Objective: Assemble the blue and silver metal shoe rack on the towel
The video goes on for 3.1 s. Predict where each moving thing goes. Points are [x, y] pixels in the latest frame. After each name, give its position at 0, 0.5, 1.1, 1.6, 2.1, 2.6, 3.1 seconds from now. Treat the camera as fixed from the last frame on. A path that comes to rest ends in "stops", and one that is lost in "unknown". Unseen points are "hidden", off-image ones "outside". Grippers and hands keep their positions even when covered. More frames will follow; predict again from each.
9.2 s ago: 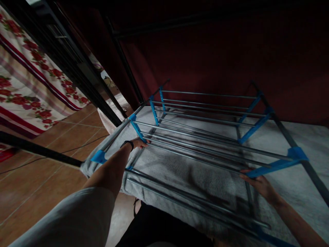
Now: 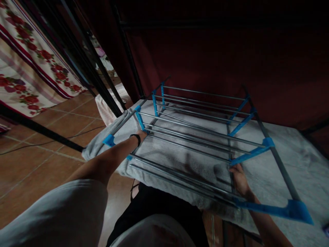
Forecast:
blue and silver shoe rack: hidden [192, 139] [183, 134] [188, 138] [189, 142] stops
silver metal rod: [180, 185] [180, 185] [169, 176] [177, 180] [180, 182] stops

